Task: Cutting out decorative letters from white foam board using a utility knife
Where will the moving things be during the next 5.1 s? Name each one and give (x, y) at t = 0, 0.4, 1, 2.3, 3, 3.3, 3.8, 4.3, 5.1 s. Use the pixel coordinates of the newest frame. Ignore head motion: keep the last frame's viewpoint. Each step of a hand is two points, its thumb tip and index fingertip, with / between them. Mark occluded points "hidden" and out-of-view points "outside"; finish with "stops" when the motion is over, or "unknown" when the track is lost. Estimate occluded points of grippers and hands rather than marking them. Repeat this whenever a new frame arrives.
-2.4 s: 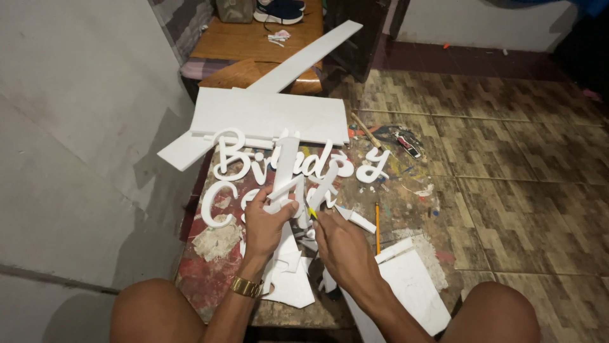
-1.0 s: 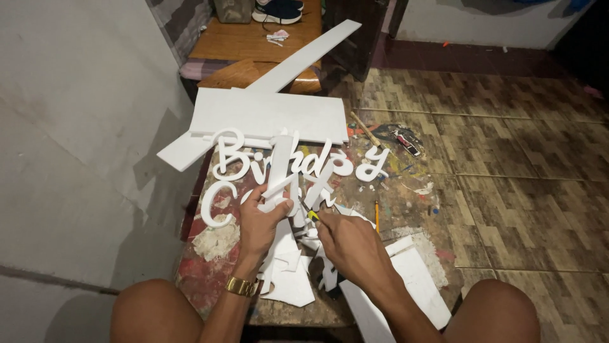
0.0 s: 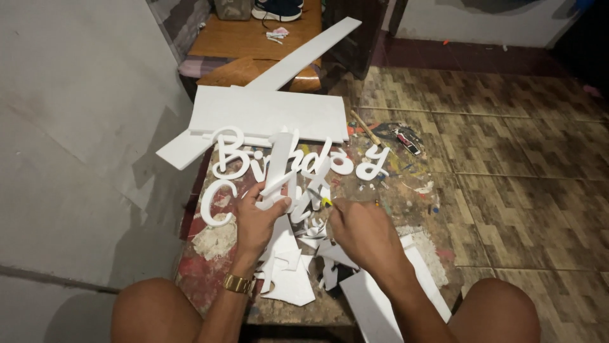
yellow utility knife: (326, 202) (313, 198) (355, 197) (381, 213) (385, 216) (371, 223) (402, 209) (414, 228) (439, 223)
white foam "1st" cutout: (291, 179) (290, 177) (285, 181) (253, 89) (255, 103) stops
square white foam sheet with traced lettering: (398, 295) (398, 295) (398, 295) (398, 295) (398, 295) (398, 295) (398, 295) (398, 295) (405, 256)
short white foam strip: (357, 217) (357, 217) (357, 217) (357, 217) (357, 217) (357, 219) (384, 200) (380, 224) (380, 224)
left hand: (290, 203)/(276, 184) (293, 201)/(280, 190) (291, 203)/(280, 194) (241, 111)/(242, 111) (270, 220)/(267, 209) (251, 220)/(243, 218) (247, 237)/(228, 232) (250, 241)/(243, 238) (266, 231)/(252, 229)
right hand: (332, 213)/(335, 219) (307, 209)/(313, 190) (339, 199)/(341, 204) (369, 219)/(368, 216) (378, 225)/(381, 217) (363, 235)/(369, 228) (387, 216)/(397, 211) (404, 246)/(414, 238) (423, 234)/(426, 239)

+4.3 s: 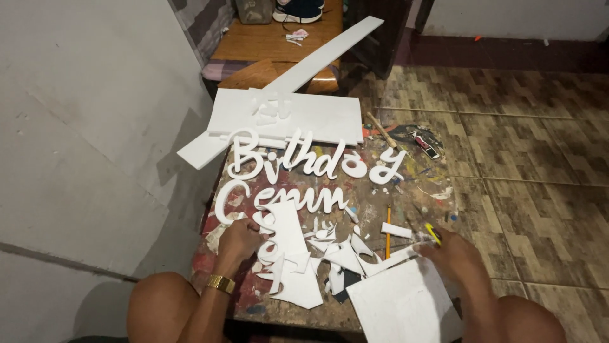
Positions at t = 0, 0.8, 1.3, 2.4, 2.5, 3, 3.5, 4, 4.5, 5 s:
yellow utility knife: (432, 232) (460, 228) (487, 220) (506, 216) (503, 214) (429, 225) (425, 223) (477, 223) (459, 218) (449, 219)
square white foam sheet with traced lettering: (402, 304) (407, 267) (421, 244) (438, 226) (433, 224) (381, 262) (378, 265) (413, 251) (403, 252) (395, 253)
white foam cursive letters "nin": (316, 199) (316, 199) (316, 199) (316, 199) (316, 199) (316, 199) (316, 199) (313, 191) (308, 182) (285, 136)
white foam letter g: hidden hidden hidden (277, 233) (277, 234) (276, 232) (267, 205) (267, 207) (258, 197) (237, 156)
left hand: (265, 240)/(258, 237) (280, 231)/(267, 229) (276, 231)/(262, 187) (277, 221)/(266, 216) (278, 226)/(260, 186) (273, 227)/(267, 218) (260, 192)/(259, 186) (269, 201)/(261, 198) (260, 185)/(256, 183) (228, 148)/(228, 144)
right hand: (421, 250)/(433, 242) (442, 239)/(445, 244) (467, 222)/(469, 231) (486, 215)/(486, 221) (483, 214)/(484, 218) (415, 232)/(421, 232) (406, 239)/(418, 225) (458, 234)/(471, 238) (443, 223)/(450, 236) (432, 226)/(435, 237)

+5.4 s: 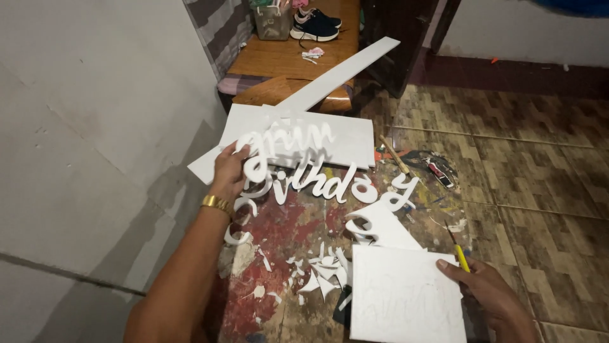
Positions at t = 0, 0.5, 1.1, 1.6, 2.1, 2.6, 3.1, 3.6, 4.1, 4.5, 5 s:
yellow utility knife: (462, 256) (459, 255) (475, 256) (476, 264) (458, 253) (421, 220) (403, 241) (407, 245) (408, 241) (410, 241) (380, 145)
square white foam sheet with traced lettering: (407, 295) (407, 287) (418, 294) (421, 298) (402, 282) (374, 252) stops
white foam letter B: (250, 174) (250, 174) (250, 174) (255, 172) (260, 132) stops
white foam letter i: (281, 191) (281, 191) (281, 191) (281, 191) (281, 191) (276, 178) (265, 143) hidden hidden hidden hidden
white foam letters "thd": (323, 181) (323, 181) (323, 181) (323, 181) (323, 181) (323, 181) (323, 181) (309, 163) (315, 140) (294, 141) (291, 151)
white foam cursive letters "nin": (301, 136) (331, 135) (318, 227) (311, 225) stops
white foam letter g: (254, 156) (287, 144) (267, 234) (261, 236) stops
left hand: (245, 149)/(240, 142) (282, 135)/(280, 130) (267, 220)/(268, 217) (243, 184)/(239, 184) (253, 154)/(245, 139) (288, 194)/(274, 173) (259, 166)/(253, 146) (279, 146)/(281, 139) (289, 147)/(292, 129) (270, 155)/(269, 137) (238, 134)/(223, 135)
right hand: (441, 266)/(452, 269) (439, 263)/(444, 272) (455, 263)/(470, 280) (456, 270)/(467, 287) (443, 261)/(447, 274) (412, 228)/(427, 223) (399, 250)/(402, 240) (401, 249)/(407, 244) (402, 244)/(407, 240) (403, 244)/(407, 240) (376, 149)/(378, 153)

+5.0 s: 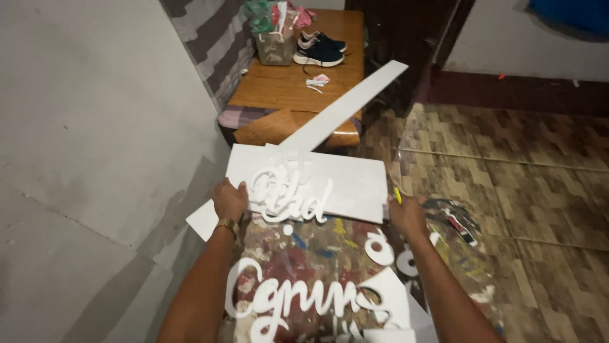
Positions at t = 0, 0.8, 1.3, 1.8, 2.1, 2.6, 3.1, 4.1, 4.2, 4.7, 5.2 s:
yellow utility knife: (397, 194) (383, 197) (384, 192) (467, 208) (486, 267) (437, 296) (438, 243) (387, 236) (388, 234) (395, 214) (442, 342)
small rectangular white foam sheet: hidden (350, 204) (353, 203) (403, 206) (402, 262) (348, 342) stops
white foam letters "thd": (300, 200) (300, 200) (300, 200) (300, 200) (314, 214) (313, 218) (320, 220) (304, 190) stops
white foam letter a: (379, 248) (379, 248) (379, 248) (379, 248) (379, 248) (379, 248) (379, 248) (376, 248) (376, 246) (377, 230) (334, 240)
white foam letter y: (415, 255) (415, 255) (415, 255) (415, 255) (415, 255) (415, 255) (421, 251) (346, 218) stops
left hand: (243, 182)/(226, 181) (235, 194)/(221, 183) (236, 197)/(224, 187) (233, 193)/(216, 183) (284, 219)/(279, 218) (286, 224)/(311, 203) (300, 231)/(322, 197) (283, 233)/(283, 232) (283, 240)/(283, 241) (329, 324)/(328, 292) outside/(320, 326)
right hand: (393, 201)/(395, 202) (377, 201)/(387, 189) (370, 209)/(392, 189) (441, 217)/(453, 207) (460, 280)/(463, 268) (427, 299)/(426, 295) (428, 253)/(439, 259) (376, 257)/(393, 236) (377, 260)/(391, 243) (369, 227)/(379, 222) outside/(433, 333)

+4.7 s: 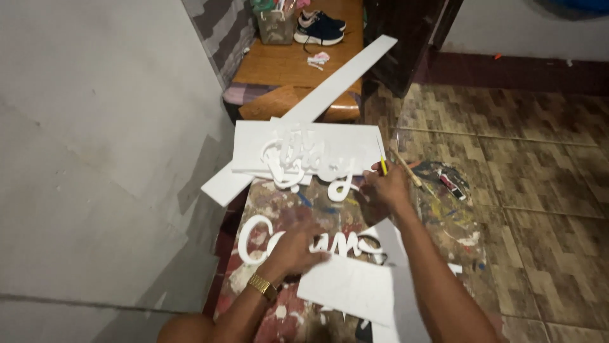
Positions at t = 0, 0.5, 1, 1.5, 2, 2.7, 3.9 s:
yellow utility knife: (383, 166) (422, 274) (440, 273) (411, 265) (431, 276) (464, 275) (427, 244)
square white foam sheet with traced lettering: (412, 307) (412, 307) (412, 307) (412, 307) (412, 307) (428, 303) (373, 268)
small rectangular white foam sheet: (346, 289) (344, 277) (357, 264) (339, 261) (359, 279) (317, 241) (347, 307)
white foam letter a: (367, 175) (329, 181) stops
left hand: (326, 257)/(324, 233) (313, 274)/(318, 262) (323, 268)/(327, 249) (309, 268)/(308, 258) (331, 283)/(326, 266) (276, 254)/(275, 248) (322, 269)/(323, 253)
right hand: (360, 178)/(369, 174) (420, 297)/(415, 269) (418, 280)/(419, 261) (391, 274)/(391, 270) (411, 282)/(412, 275) (438, 297)/(458, 268) (410, 262)/(414, 254)

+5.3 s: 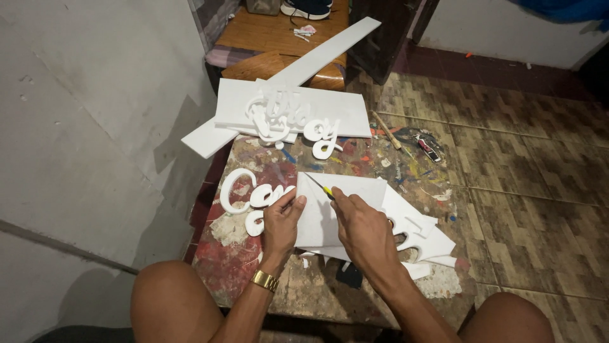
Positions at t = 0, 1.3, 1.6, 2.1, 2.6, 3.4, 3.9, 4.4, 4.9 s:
yellow utility knife: (327, 191) (324, 196) (325, 201) (324, 206) (318, 206) (322, 208) (319, 213) (317, 220) (390, 182)
square white foam sheet with traced lettering: (340, 211) (345, 212) (343, 210) (342, 209) (342, 209) (343, 193) (342, 194) (342, 192) (343, 214)
right hand: (335, 206)/(333, 191) (330, 210)/(330, 200) (331, 216)/(332, 208) (332, 219)/(332, 212) (322, 217)/(324, 212) (326, 222)/(327, 216) (326, 228)/(328, 219) (324, 236)/(323, 227) (374, 193)/(387, 183)

